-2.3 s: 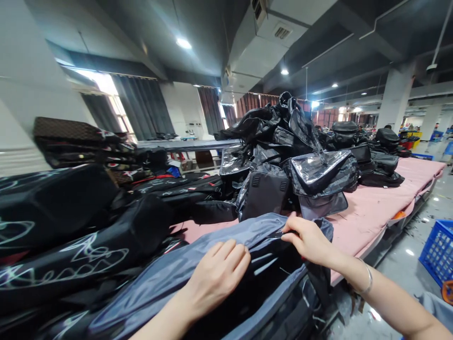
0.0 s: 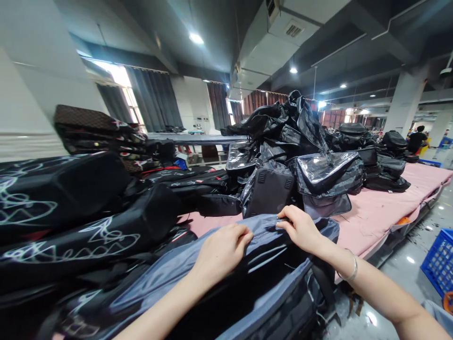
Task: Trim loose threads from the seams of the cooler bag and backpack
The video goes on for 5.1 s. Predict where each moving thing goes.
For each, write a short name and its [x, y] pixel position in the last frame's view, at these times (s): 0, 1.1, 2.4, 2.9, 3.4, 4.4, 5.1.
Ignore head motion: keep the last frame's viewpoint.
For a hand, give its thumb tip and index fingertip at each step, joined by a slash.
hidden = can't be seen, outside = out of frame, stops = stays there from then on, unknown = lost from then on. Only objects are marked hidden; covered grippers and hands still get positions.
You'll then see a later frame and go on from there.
camouflage backpack with grey lining: [241, 285] [242, 282] [242, 281] [222, 301] [202, 316] [202, 319] [205, 318]
red-handled thread snips: [285, 222] [280, 219] [281, 217] [275, 218] [256, 237] [260, 260] [261, 260]
left hand: [249, 234]/[247, 243] [260, 234]/[257, 239] [248, 216]/[240, 238] [207, 252]/[204, 255] [200, 271]/[200, 279] [204, 258]/[206, 265] [205, 257]/[208, 263]
right hand: [279, 223]/[278, 222] [273, 222]/[276, 223] [274, 218]/[273, 217] [269, 222]/[266, 218] [245, 245]/[243, 238] [228, 255]/[240, 255] [227, 258]/[237, 257]

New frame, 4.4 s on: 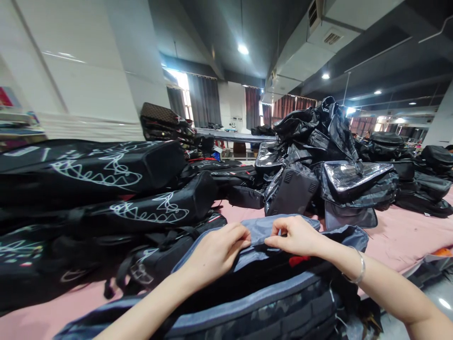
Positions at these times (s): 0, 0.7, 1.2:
red-handled thread snips: [294, 253] [293, 253] [303, 253]
left hand: [246, 239]/[247, 246] [248, 239]/[248, 245] [255, 236]/[260, 237]
right hand: [267, 242]/[275, 244] [265, 243]/[272, 245] [275, 240]/[284, 241]

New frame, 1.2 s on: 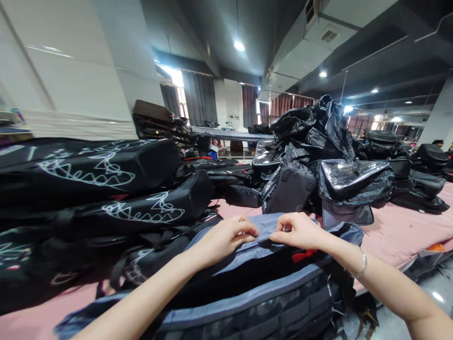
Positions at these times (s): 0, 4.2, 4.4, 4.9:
camouflage backpack with grey lining: [244, 288] outside [278, 310] [286, 274]
red-handled thread snips: [299, 251] hidden outside outside
left hand: [251, 235]/[256, 236] outside [298, 307]/[288, 324] [368, 262]/[360, 270]
right hand: [270, 239]/[280, 239] outside outside outside

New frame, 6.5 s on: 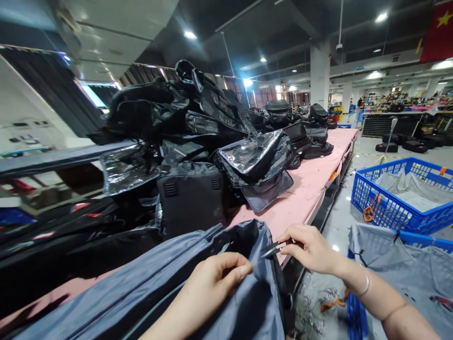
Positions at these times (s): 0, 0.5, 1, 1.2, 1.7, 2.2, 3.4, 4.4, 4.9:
camouflage backpack with grey lining: [188, 293] [169, 308] [177, 308] [182, 298] [176, 295] [195, 286] [192, 291] [185, 290] [192, 284]
red-handled thread snips: [279, 247] [275, 243] [271, 238] [284, 253] [270, 240] [289, 262] [281, 277] [275, 263] [281, 263]
left hand: [255, 267]/[249, 282] [254, 261]/[255, 274] [245, 263]/[238, 281] [248, 273]/[253, 264] [257, 276]/[253, 285] [261, 279]/[264, 278] [262, 278]/[263, 283] [266, 283]/[264, 283] [253, 275]/[248, 282]
right hand: [280, 250]/[279, 249] [279, 250]/[279, 248] [272, 249]/[269, 240] [277, 265]/[269, 255] [258, 252]/[259, 240] [288, 270]/[285, 260] [265, 273]/[260, 275] [264, 263]/[265, 268] [276, 269]/[275, 261]

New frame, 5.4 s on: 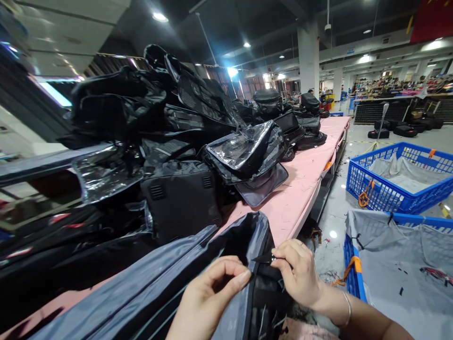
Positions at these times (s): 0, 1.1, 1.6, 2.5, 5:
camouflage backpack with grey lining: [184, 291] outside outside outside outside
red-handled thread snips: [272, 258] [238, 256] [230, 249] [245, 285] [240, 226]
left hand: [252, 272]/[245, 284] outside [180, 319]/[183, 319] [196, 314]/[209, 303] unknown
right hand: [276, 260]/[273, 261] [221, 273]/[231, 248] [232, 260]/[232, 244] [246, 293]/[241, 285] [227, 248]/[238, 244]

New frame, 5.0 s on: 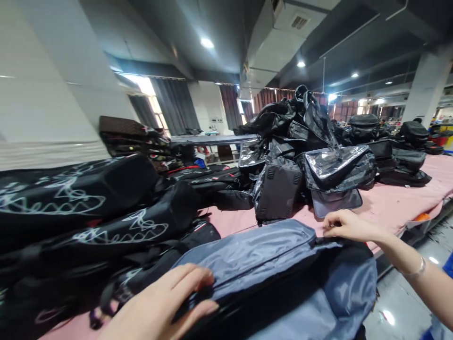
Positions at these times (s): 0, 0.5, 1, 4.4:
camouflage backpack with grey lining: [273, 288] [250, 316] [237, 330] [259, 336]
red-handled thread snips: [334, 225] [322, 236] [320, 208] [343, 303]
right hand: [323, 236]/[327, 238] [309, 246]/[311, 247] [304, 207]/[303, 202] [329, 302]/[331, 299]

